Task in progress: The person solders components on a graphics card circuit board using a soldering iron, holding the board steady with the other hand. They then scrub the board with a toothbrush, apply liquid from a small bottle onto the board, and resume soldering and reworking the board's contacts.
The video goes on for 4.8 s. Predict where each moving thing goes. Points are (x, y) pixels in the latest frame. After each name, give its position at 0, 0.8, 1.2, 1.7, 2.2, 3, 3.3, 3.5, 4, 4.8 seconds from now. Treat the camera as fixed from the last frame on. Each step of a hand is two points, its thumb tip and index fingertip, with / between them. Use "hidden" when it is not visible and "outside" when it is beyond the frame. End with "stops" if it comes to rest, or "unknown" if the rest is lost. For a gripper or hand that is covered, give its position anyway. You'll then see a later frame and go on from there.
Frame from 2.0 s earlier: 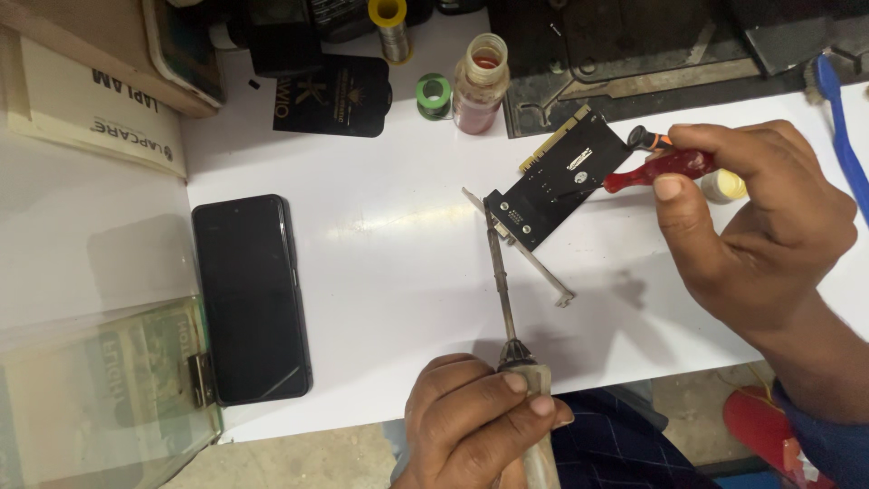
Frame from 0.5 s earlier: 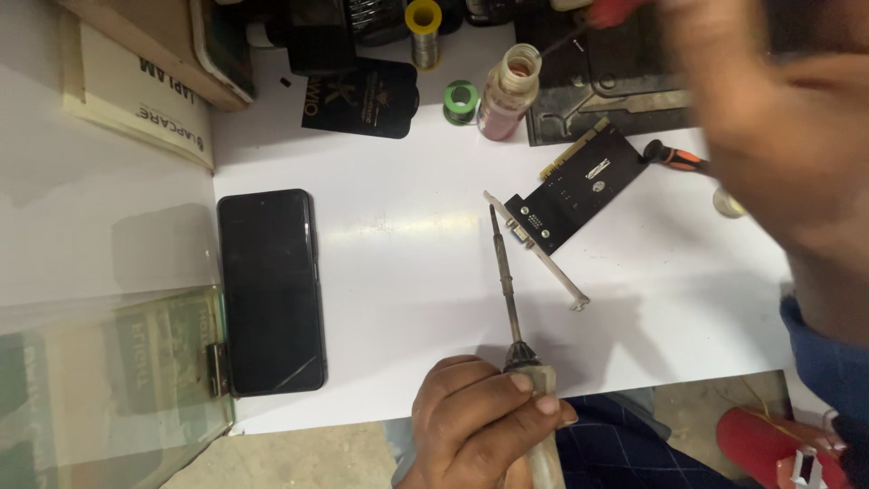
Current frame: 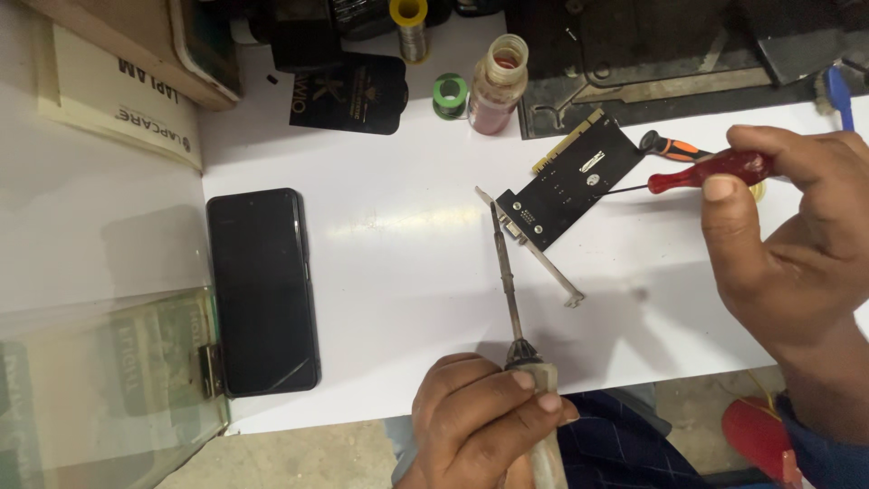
soldering iron: (521, 352) (521, 352) (522, 354) (565, 340) (735, 305) (691, 341) (734, 329) (775, 310) (734, 343) (722, 307)
red-handled screwdriver: (706, 173) (753, 156) (810, 75) (788, 148) stops
left hand: (578, 407)/(553, 405) (575, 407)/(553, 406) (577, 412)/(557, 413) (619, 397)/(619, 405) (775, 376)/(838, 369) (796, 400)/(835, 400) (767, 432)/(817, 404) (746, 407)/(718, 359) (737, 369)/(713, 357) (553, 273)/(471, 189)
right hand: (719, 191)/(747, 152) (758, 184)/(781, 146) (837, 130)/(841, 101) (823, 246)/(826, 246) (753, 334)/(728, 329) (777, 374)/(734, 363) (808, 363)/(758, 350) (818, 354)/(770, 339) (758, 387)/(749, 362) (773, 334)/(787, 304)

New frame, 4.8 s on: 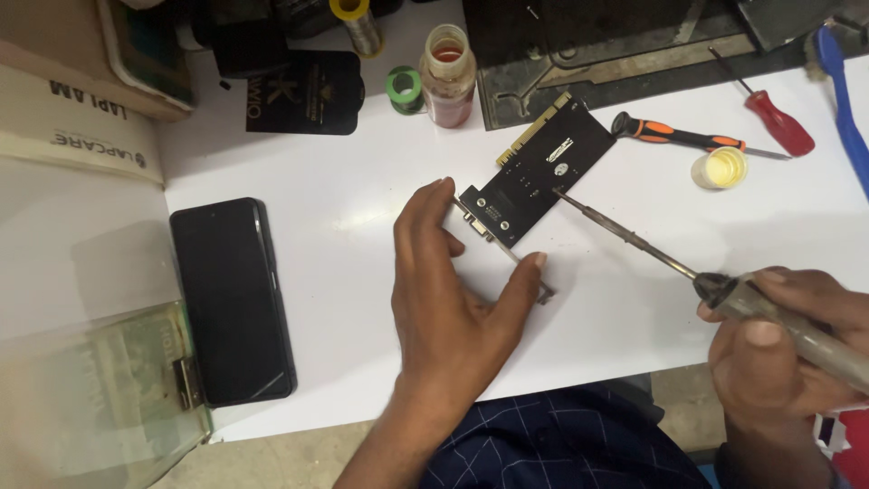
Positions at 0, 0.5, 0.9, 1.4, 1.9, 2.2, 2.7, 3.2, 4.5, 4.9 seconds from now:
soldering iron: (714, 288) (701, 285) (696, 284) (694, 282) (697, 276) (684, 291) (676, 296) (684, 289) (666, 289) (661, 288)
left hand: (535, 263)/(445, 182) (526, 264)/(440, 186) (526, 266)/(447, 190) (528, 263)/(450, 190) (530, 263)/(453, 191) (530, 262)/(450, 191) (527, 263)/(450, 190) (528, 264)/(450, 191) (513, 263)/(440, 194) (508, 262)/(437, 194)
right hand: (767, 314)/(783, 281) (752, 312)/(768, 277) (745, 307)/(754, 273) (756, 300)/(749, 281) (763, 291)/(748, 286) (738, 312)/(743, 292) (730, 314)/(740, 290) (737, 305)/(744, 287) (717, 307)/(725, 282) (709, 303)/(716, 283)

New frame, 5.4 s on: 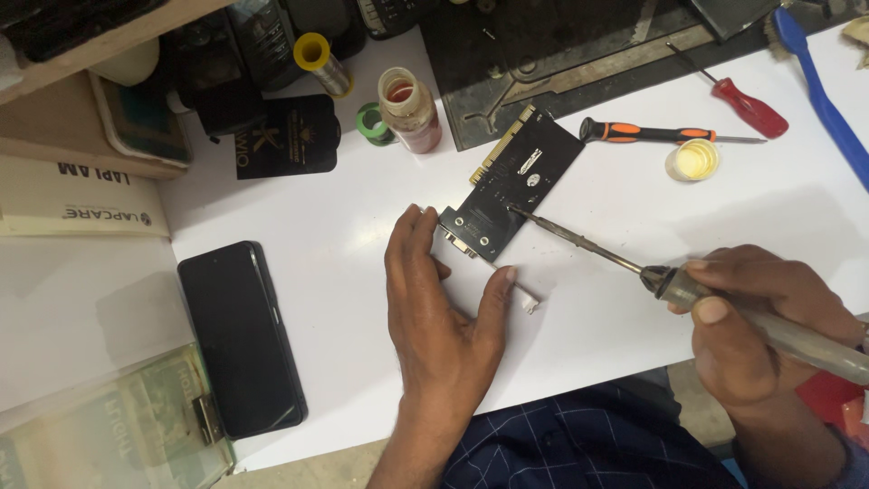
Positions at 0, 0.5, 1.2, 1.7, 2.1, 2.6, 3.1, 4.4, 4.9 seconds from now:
left hand: (507, 270)/(426, 213) (505, 270)/(427, 211) (507, 271)/(428, 212) (505, 270)/(427, 211) (507, 270)/(427, 214) (507, 271)/(429, 212) (507, 270)/(429, 213) (512, 270)/(431, 211) (503, 249)/(420, 185)
right hand: (704, 290)/(713, 266) (705, 289)/(714, 265) (709, 287)/(717, 266) (701, 285)/(712, 263) (710, 278)/(716, 260) (698, 294)/(714, 269) (690, 300)/(706, 287) (706, 302)/(718, 276) (697, 289)/(711, 266)

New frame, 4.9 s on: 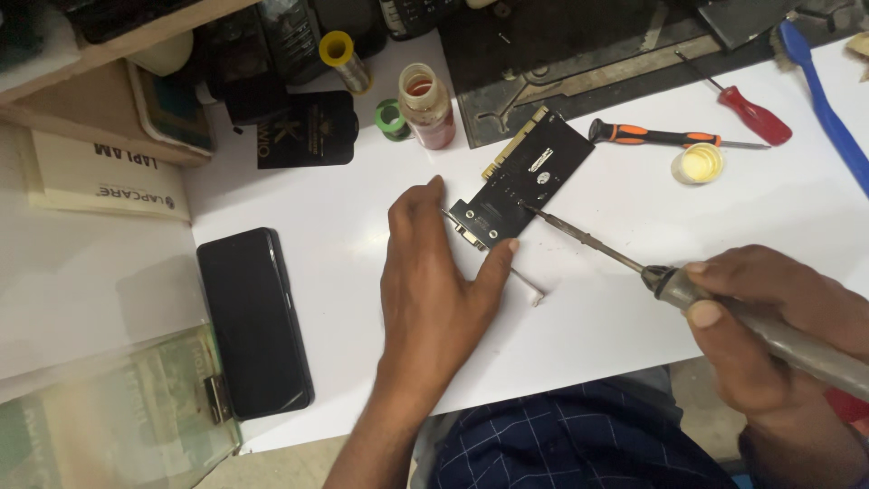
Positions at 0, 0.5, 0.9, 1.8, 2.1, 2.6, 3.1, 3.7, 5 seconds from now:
soldering iron: (660, 280) (674, 301) (711, 292) (706, 296) (713, 299) (713, 301) (714, 302) (716, 303) (814, 350)
black graphics card: (524, 181) (533, 192) (537, 205) (522, 228) (524, 229) (524, 233) (525, 234) (525, 236) (537, 248)
left hand: (510, 248)/(432, 182) (517, 253)/(481, 218) (480, 218)/(509, 229) (529, 249)/(538, 234) (524, 251)/(536, 235) (521, 255)/(538, 247) (523, 257)/(540, 247) (520, 259)/(538, 251) (525, 283)/(542, 263)
right hand: (700, 293)/(714, 271) (718, 311)/(723, 292) (781, 314)/(758, 321) (781, 314)/(755, 318) (787, 319)/(769, 326) (788, 316)/(762, 313) (795, 316)/(753, 312) (801, 310)/(753, 313) (822, 344)/(810, 338)

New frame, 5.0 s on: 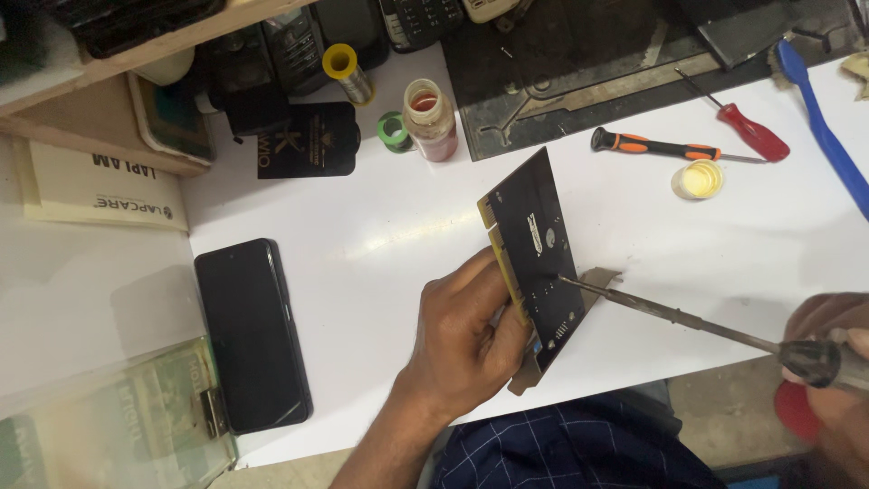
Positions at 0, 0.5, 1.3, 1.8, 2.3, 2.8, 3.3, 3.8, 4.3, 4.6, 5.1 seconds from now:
soldering iron: (809, 361) (818, 379) (782, 382) (779, 379) (768, 348) (734, 320) (727, 324) stops
black graphics card: (538, 261) (537, 264) (526, 261) (526, 261) (521, 255) (506, 243) stops
left hand: (525, 295)/(542, 275) (527, 296)/(540, 280) (522, 297)/(536, 276) (523, 292)/(535, 277) (516, 288)/(530, 267) (505, 270)/(516, 255) stops
right hand: (818, 355)/(806, 349) (802, 372)/(798, 371) (838, 407)/(823, 363) (823, 396)/(826, 344) (837, 360)/(809, 345) (817, 332)/(780, 304) (811, 343)/(770, 317) (810, 340)/(757, 321) (812, 339)/(767, 309) stops

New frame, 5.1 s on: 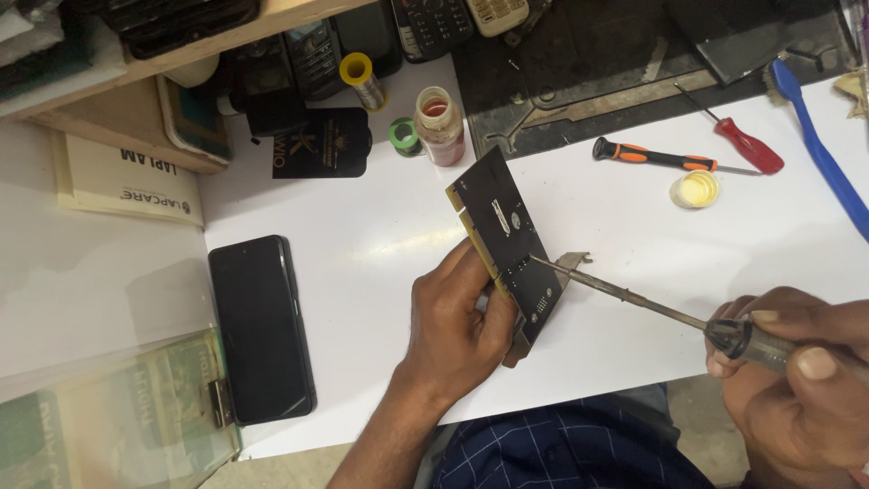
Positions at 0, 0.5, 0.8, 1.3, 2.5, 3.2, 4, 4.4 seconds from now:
soldering iron: (728, 336) (727, 336) (736, 332) (762, 328) (723, 284) (736, 194) (729, 215) (727, 214)
black graphics card: (506, 247) (507, 247) (512, 245) (503, 242) (510, 227) (493, 212) stops
left hand: (505, 279)/(519, 266) (505, 276)/(519, 264) (511, 273)/(518, 266) (505, 277)/(520, 260) (487, 265)/(486, 217) (476, 246)/(459, 199) stops
right hand: (806, 353)/(770, 323) (805, 354)/(767, 333) (809, 344)/(773, 335) (847, 344)/(803, 342) (792, 298)/(747, 260) (740, 184)/(728, 171) (744, 198)/(744, 192) (749, 197)/(745, 196)

